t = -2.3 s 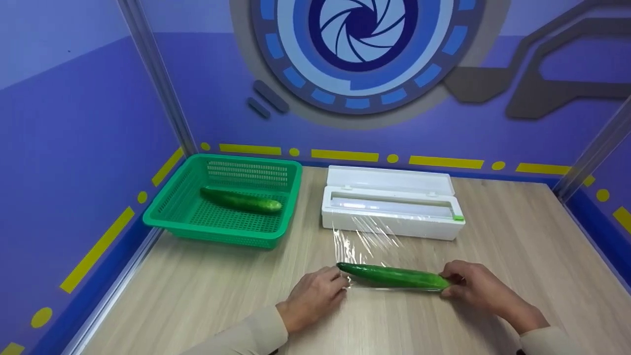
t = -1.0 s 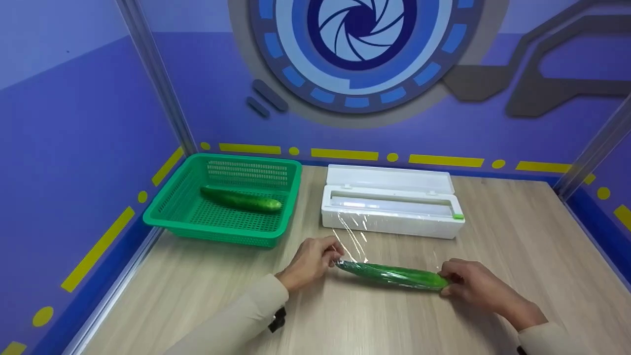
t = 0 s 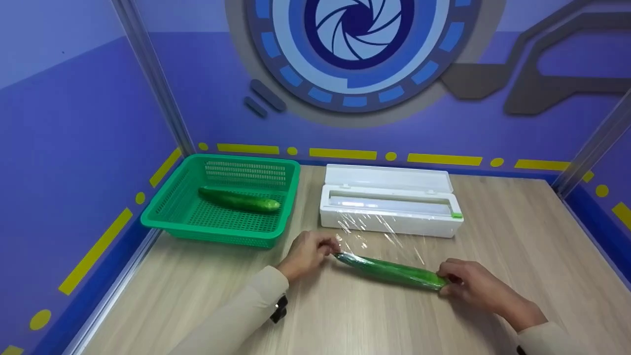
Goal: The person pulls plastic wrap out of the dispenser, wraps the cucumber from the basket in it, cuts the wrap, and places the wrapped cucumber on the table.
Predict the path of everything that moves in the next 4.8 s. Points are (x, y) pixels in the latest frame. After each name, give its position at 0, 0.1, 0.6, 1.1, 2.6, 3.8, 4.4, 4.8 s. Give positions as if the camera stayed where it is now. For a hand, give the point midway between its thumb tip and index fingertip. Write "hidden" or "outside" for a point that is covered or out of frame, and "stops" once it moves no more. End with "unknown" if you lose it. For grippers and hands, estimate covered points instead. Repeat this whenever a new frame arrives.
left hand: (336, 253) (337, 253) (338, 261) (354, 265) (344, 262) (350, 271) (348, 264) (348, 259)
right hand: (440, 290) (441, 290) (440, 289) (441, 290) (438, 280) (433, 274) (436, 269) (431, 270)

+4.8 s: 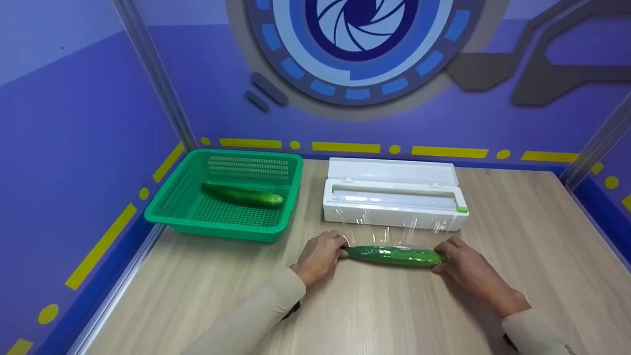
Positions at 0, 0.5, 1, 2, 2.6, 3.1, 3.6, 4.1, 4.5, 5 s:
green cucumber: (393, 256) (392, 253) (392, 248) (391, 245) stops
right hand: (435, 263) (436, 259) (436, 258) (438, 252) stops

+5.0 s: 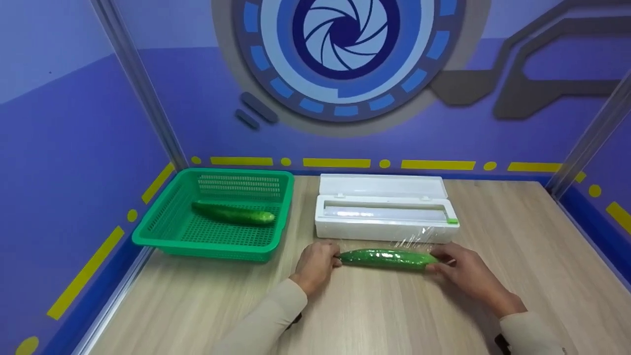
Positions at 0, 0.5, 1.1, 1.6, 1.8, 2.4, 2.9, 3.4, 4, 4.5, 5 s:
green cucumber: (387, 258) (392, 259) (392, 258) (393, 257) (396, 258) (401, 257) (397, 255) (405, 255) stops
clear plastic wrap sheet: (386, 239) (387, 240) (387, 240) (387, 240) (388, 240) (387, 240) (388, 239) (365, 238) stops
left hand: (344, 263) (345, 263) (345, 263) (344, 263) (344, 264) (344, 263) (345, 263) (362, 250) (406, 223) (426, 215) (432, 223)
right hand: (430, 263) (454, 230) (450, 224) stops

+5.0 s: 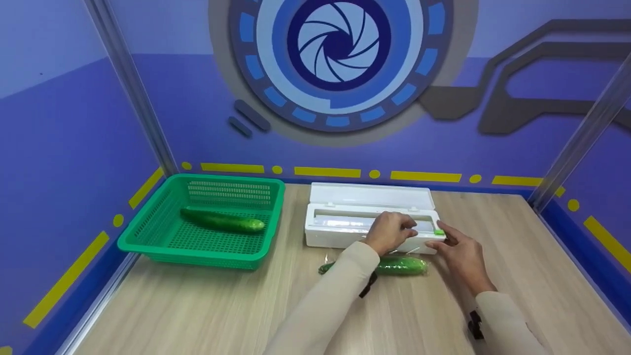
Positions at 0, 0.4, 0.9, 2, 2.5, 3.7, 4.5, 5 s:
small green slide cutter: (439, 232) (439, 232) (439, 232) (436, 233) (437, 232) (432, 232) (413, 232) (401, 231)
left hand: (419, 233) (429, 230) (437, 231) (435, 233) (436, 234) (430, 235) (413, 233) (401, 234)

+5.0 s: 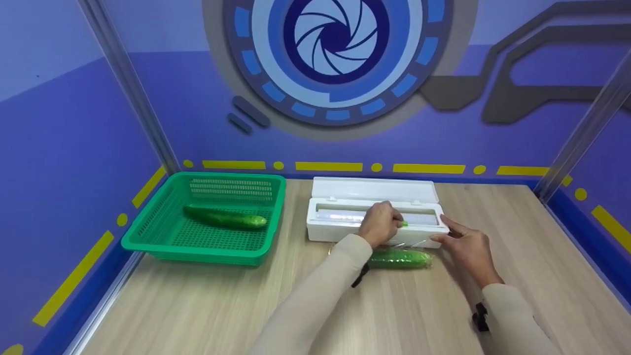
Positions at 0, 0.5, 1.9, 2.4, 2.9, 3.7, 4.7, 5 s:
small green slide cutter: (403, 224) (385, 223) (376, 222) (373, 222) (347, 221) (332, 221) (320, 220) (319, 221)
left hand: (404, 227) (386, 224) (378, 224) (375, 223) (349, 222) (334, 222) (322, 221) (321, 221)

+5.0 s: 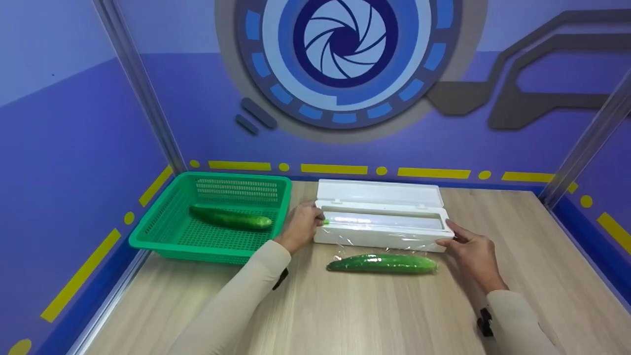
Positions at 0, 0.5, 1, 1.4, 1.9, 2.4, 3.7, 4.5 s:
clear plastic wrap sheet: (383, 247) (383, 247) (383, 247) (383, 245) (383, 244) (383, 247) (383, 256) (385, 265)
left hand: (326, 223) (320, 222) (333, 228) (332, 228) (333, 231) (334, 232) (330, 252) (331, 269)
right hand: (445, 233) (445, 233) (445, 233) (446, 233) (445, 234) (440, 243) (442, 254) (445, 271)

